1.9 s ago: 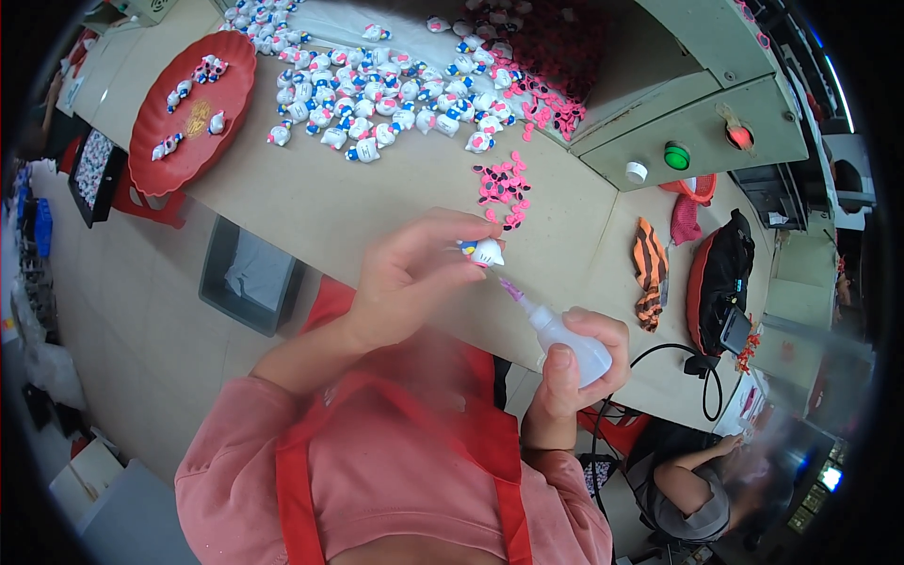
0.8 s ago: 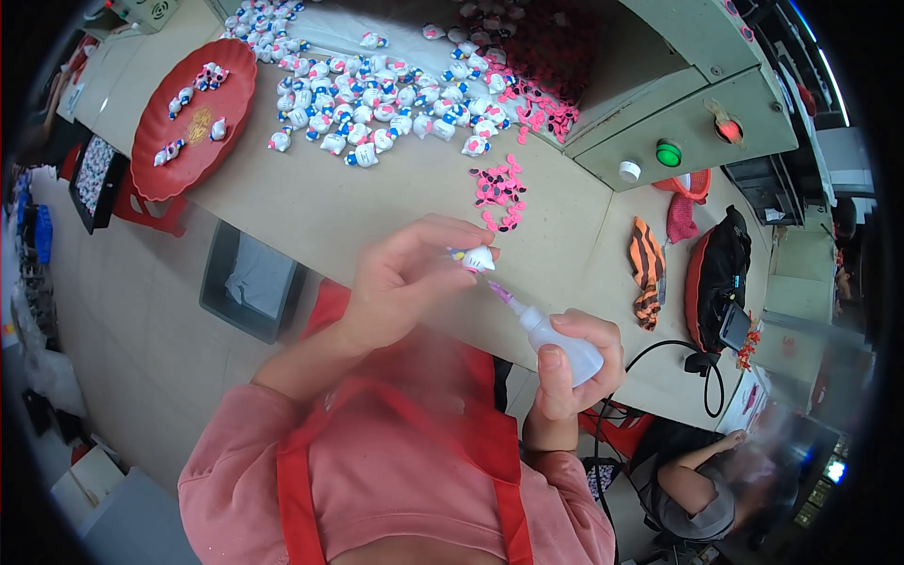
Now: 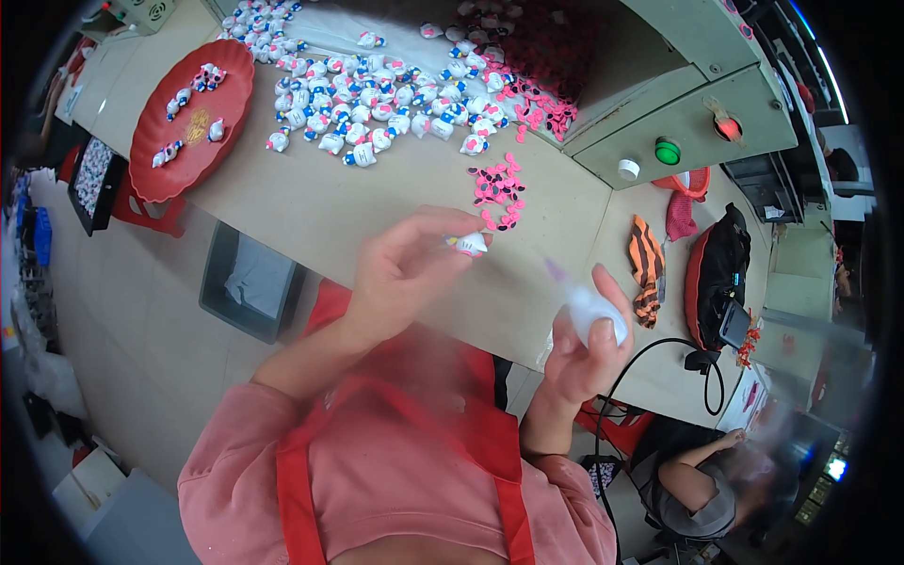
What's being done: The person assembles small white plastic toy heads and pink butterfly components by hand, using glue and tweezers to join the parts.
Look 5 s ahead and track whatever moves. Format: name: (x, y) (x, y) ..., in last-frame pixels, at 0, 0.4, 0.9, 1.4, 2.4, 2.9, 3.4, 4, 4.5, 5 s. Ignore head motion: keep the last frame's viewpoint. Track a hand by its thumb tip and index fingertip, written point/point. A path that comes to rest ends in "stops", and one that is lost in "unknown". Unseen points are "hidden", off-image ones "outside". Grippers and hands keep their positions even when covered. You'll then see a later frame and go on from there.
translucent glue bottle with purple nozzle: (592, 314) (583, 289) (663, 268) (540, 285) (535, 279) (531, 269) (561, 275) (566, 288) (566, 330) (563, 330)
orange and brown striped cloth: (646, 270) (646, 270) (646, 244) (511, 247) (617, 241) stops
white cat toy figure: (470, 244) (479, 250) (483, 259) (487, 252) (496, 239) (494, 233) (487, 227) (478, 225) (483, 233) (482, 236)
left hand: (459, 261)/(472, 229) (472, 264)/(487, 240) (472, 267)/(488, 243) (479, 266)/(489, 237) (475, 237)/(493, 215) (475, 229)/(492, 209) (476, 228)/(494, 203) (469, 229)/(487, 203) (471, 247)/(486, 200) (471, 255)/(484, 204)
right hand: (595, 329)/(603, 285) (588, 299)/(582, 261) (643, 261)/(654, 259) (507, 267)/(517, 262) (490, 259)/(505, 229) (494, 254)/(508, 226) (536, 275)/(565, 237) (544, 298)/(572, 271) (541, 325)/(572, 303) (536, 325)/(565, 304)

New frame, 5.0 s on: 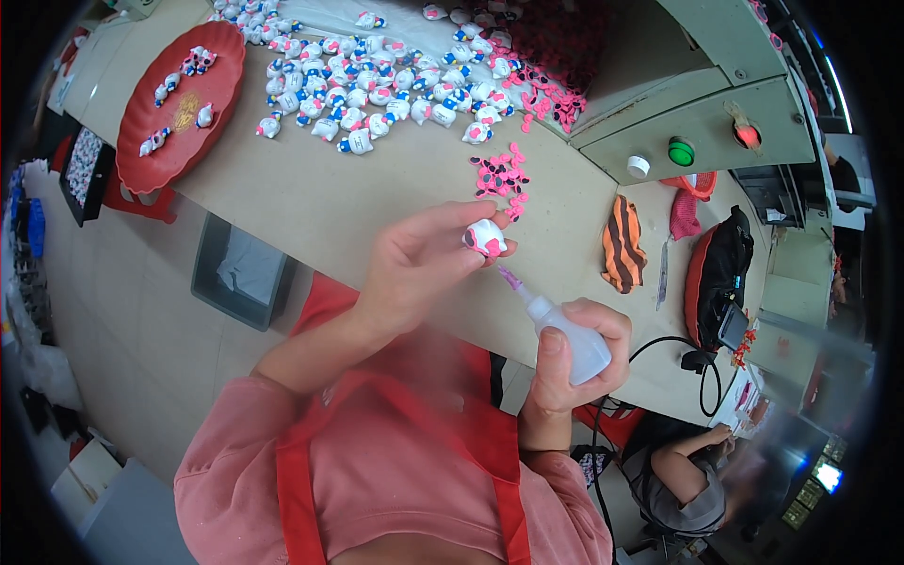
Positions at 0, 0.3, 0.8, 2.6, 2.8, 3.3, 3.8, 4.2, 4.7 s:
translucent glue bottle with purple nozzle: (568, 340) (566, 341) (567, 342) (661, 288) (632, 262) (564, 330) (558, 344) stops
white cat toy figure: hidden hidden hidden (299, 106) (356, 129) (487, 228) (489, 235) stops
right hand: (541, 336)/(571, 312) (540, 335)/(569, 314) (543, 333)/(568, 312) (664, 284)/(664, 264) (638, 268)/(644, 246) (560, 330)/(582, 294) (544, 326)/(568, 315) (537, 319)/(563, 306) (541, 330)/(559, 308)

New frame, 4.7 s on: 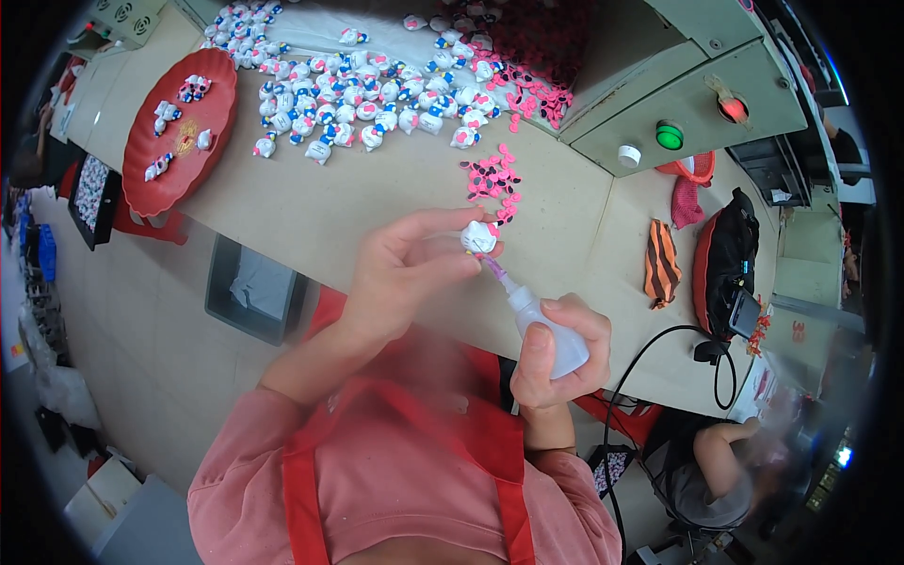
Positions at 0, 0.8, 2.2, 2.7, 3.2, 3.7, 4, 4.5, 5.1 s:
translucent glue bottle with purple nozzle: (549, 336) (555, 337) (524, 234) (532, 233) (522, 269) (524, 278) (527, 279) (522, 278) (522, 287)
white cat toy figure: (479, 239) (478, 239) (442, 220) (437, 215) (461, 238) (468, 246) stops
small pink butterfly bow: hidden hidden hidden (512, 222) (466, 254) (478, 251) (475, 246) (473, 243) (469, 249)
left hand: (469, 263)/(477, 216) (466, 253)/(479, 211) (431, 233)/(439, 194) (431, 234)/(436, 195) (450, 257)/(462, 215) (456, 260)/(470, 226) (454, 255)/(464, 225) (454, 253)/(462, 227) (453, 259)/(460, 233)
right hand: (533, 328)/(551, 304) (538, 322)/(556, 304) (510, 227)/(521, 218) (520, 230)/(524, 221) (484, 266)/(490, 253) (491, 276)/(497, 257) (482, 258)/(498, 244) (474, 261)/(486, 245) (478, 266)/(493, 261)

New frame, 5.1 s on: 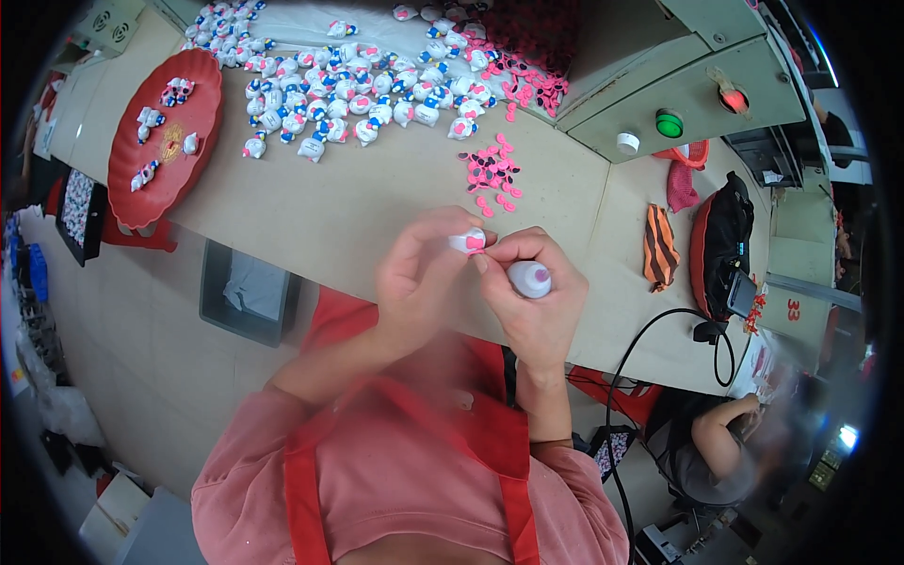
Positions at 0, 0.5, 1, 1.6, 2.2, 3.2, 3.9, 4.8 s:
translucent glue bottle with purple nozzle: (530, 278) (535, 266) (533, 262) (517, 265) (541, 294) (534, 286) (536, 293) (541, 259)
white cat toy figure: (469, 242) (467, 237) (469, 232) (469, 222) (467, 234) (474, 240) (488, 259) (448, 202)
small pink butterfly bow: (475, 243) (474, 239) (475, 232) (467, 223) hidden (466, 231) (494, 266) (458, 202)
left hand: (458, 254)/(465, 227) (461, 249)/(466, 222) (462, 241)/(469, 221) (458, 231)/(469, 205) (449, 228)/(476, 195) (459, 240)/(474, 208) (475, 270)/(492, 225) (409, 191)/(418, 170)
right hand: (484, 259)/(499, 254) (485, 249)/(491, 236) (491, 247)/(493, 233) (478, 241)/(492, 225) (503, 264)/(514, 245) (492, 266)/(507, 230) (488, 280)/(506, 230) (500, 241)/(498, 217)

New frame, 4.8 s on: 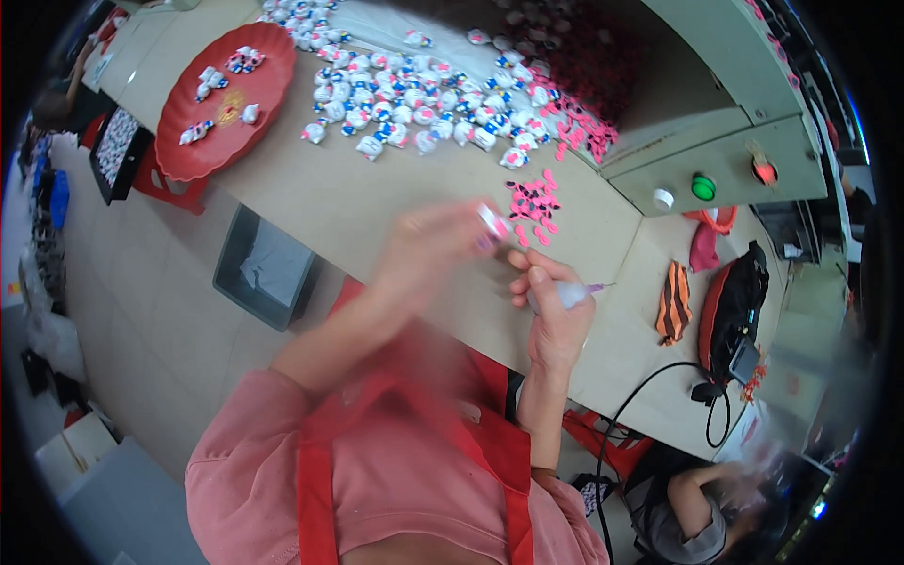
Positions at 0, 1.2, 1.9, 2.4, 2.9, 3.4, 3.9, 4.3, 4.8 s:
translucent glue bottle with purple nozzle: (566, 295) (594, 359) (582, 350) (583, 354) (583, 354) (582, 355) (551, 253) (588, 286) (566, 290)
white cat toy figure: hidden (525, 244) (526, 243) (524, 244) (528, 248) (526, 247) (468, 219) (502, 239) (511, 252)
small pink butterfly bow: hidden hidden hidden hidden hidden hidden hidden (556, 262) (515, 261)
left hand: (458, 208)/(468, 190) (510, 261)/(525, 209) (510, 269)/(530, 209) (506, 266)/(529, 214) (512, 268)/(528, 215) (509, 267)/(528, 213) (458, 236)/(468, 194) (493, 257)/(500, 214) (498, 270)/(515, 230)
right hand: (532, 271)/(533, 248) (586, 354)/(610, 327) (562, 331)/(591, 317) (562, 334)/(587, 319) (563, 335)/(589, 322) (562, 336)/(587, 322) (533, 252)/(547, 240) (556, 268)/(554, 263) (519, 273)/(527, 269)

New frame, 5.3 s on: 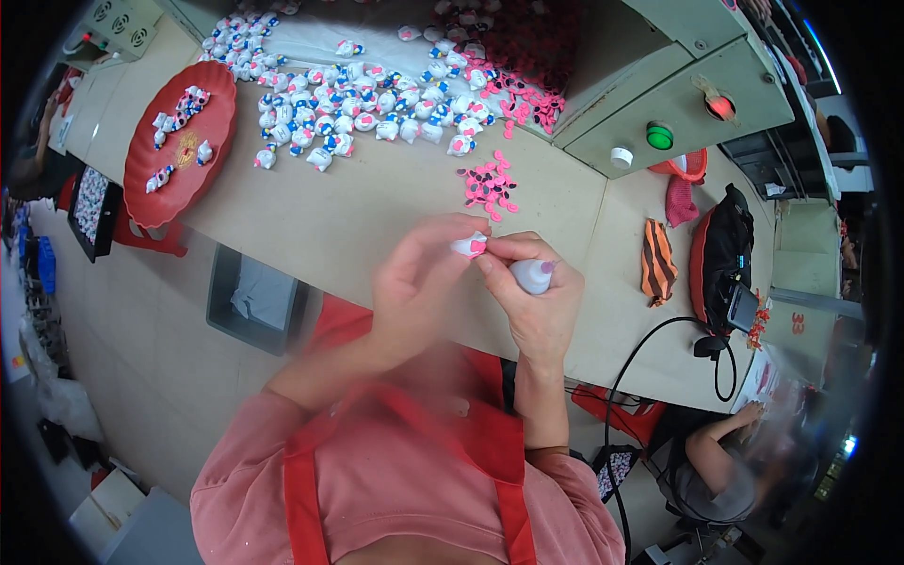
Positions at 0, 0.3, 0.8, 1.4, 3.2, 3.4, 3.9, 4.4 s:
translucent glue bottle with purple nozzle: (531, 275) (535, 277) (540, 275) (531, 264) (543, 319) (542, 318) (547, 316) (553, 315)
small pink butterfly bow: (477, 247) (485, 248) (463, 224) (486, 243) hidden hidden hidden hidden
left hand: (463, 259)/(472, 227) (471, 257)/(481, 232) (455, 231)/(469, 211) (463, 244)/(480, 223) (466, 250)/(461, 205) (467, 253)/(464, 208) stops
right hand: (484, 260)/(493, 244) (492, 262)/(499, 247) (494, 255)/(497, 245) (484, 254)/(492, 238) (523, 307)/(545, 288) (524, 304)/(544, 286) (530, 299)/(544, 285) (535, 302)/(550, 285)

